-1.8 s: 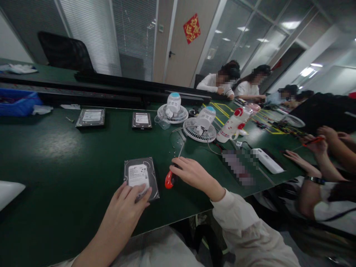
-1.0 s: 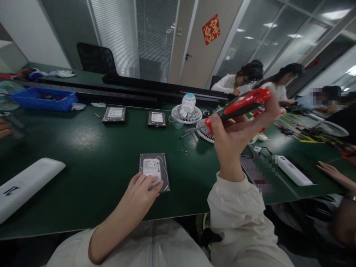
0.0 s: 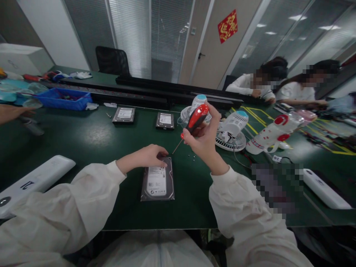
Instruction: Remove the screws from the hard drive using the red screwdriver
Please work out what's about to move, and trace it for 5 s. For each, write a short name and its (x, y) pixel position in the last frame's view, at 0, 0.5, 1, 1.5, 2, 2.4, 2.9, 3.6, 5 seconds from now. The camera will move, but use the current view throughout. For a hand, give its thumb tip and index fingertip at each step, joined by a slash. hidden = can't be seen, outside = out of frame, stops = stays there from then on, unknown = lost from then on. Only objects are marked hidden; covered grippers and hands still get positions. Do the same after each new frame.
red and black screwdriver: (192, 126) (188, 129) (185, 129) (181, 127) (185, 130) stops
right hand: (183, 130)/(204, 106) (179, 135)/(195, 113) (178, 135)/(191, 113) (176, 123)/(180, 112) (182, 122)/(184, 121) (186, 124)/(182, 119) (180, 125)/(182, 119) (182, 123)/(185, 122) (184, 123)/(185, 123)

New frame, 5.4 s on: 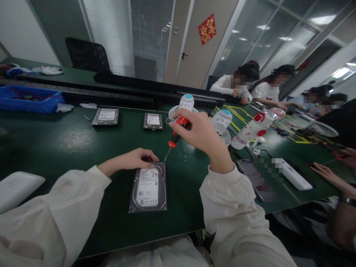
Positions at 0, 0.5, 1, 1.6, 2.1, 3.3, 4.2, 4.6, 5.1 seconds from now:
right hand: (173, 124)/(173, 122) (176, 128)/(172, 121) (175, 125)/(179, 123) (178, 129)/(176, 121) (173, 126)/(178, 121) (173, 127)/(177, 124) (177, 121)/(176, 121) (178, 128)/(177, 123) (173, 126)/(177, 122)

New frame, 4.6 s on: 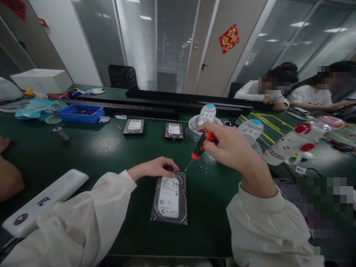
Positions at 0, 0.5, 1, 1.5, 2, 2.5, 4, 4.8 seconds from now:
right hand: (201, 141)/(199, 135) (196, 139)/(200, 135) (198, 139)/(198, 131) (199, 142)/(198, 132) (200, 144)/(195, 134) (195, 142)/(195, 136) (198, 144)/(193, 137) (196, 144)/(191, 137)

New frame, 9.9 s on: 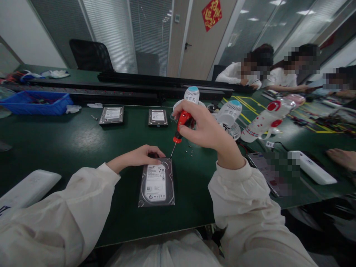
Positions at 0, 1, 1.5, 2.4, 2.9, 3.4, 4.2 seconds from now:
red and black screwdriver: (181, 129) (199, 117) (185, 178) (180, 180) stops
left hand: (162, 163)/(166, 159) (161, 163)/(165, 158) (160, 155)/(163, 157) (157, 148)/(162, 151) stops
right hand: (181, 126)/(175, 120) (193, 120)/(192, 116) (181, 194)/(180, 188) (171, 159)/(171, 162) (170, 159)/(174, 163) (171, 158)/(173, 162) (178, 157)/(176, 158)

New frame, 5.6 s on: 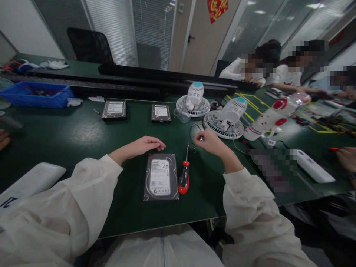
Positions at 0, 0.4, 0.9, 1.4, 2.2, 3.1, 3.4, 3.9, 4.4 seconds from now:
red and black screwdriver: (184, 175) (184, 175) (184, 175) (185, 176) (235, 132) (207, 125) (211, 125) (204, 131) (201, 131)
left hand: (161, 144)/(165, 147) (161, 144)/(164, 147) (161, 145)/(164, 148) (165, 185)/(162, 177) (155, 192)/(168, 181) (174, 191)/(179, 170) (177, 189)/(179, 168) (177, 190)/(180, 166) (178, 190)/(179, 165)
right hand: (194, 142)/(193, 145) (196, 144)/(199, 145) (199, 151)/(194, 148) (192, 176)/(181, 176) (224, 138)/(273, 110) (201, 118)/(216, 111) (202, 124)/(225, 107) (192, 135)/(214, 112) (191, 136)/(209, 111)

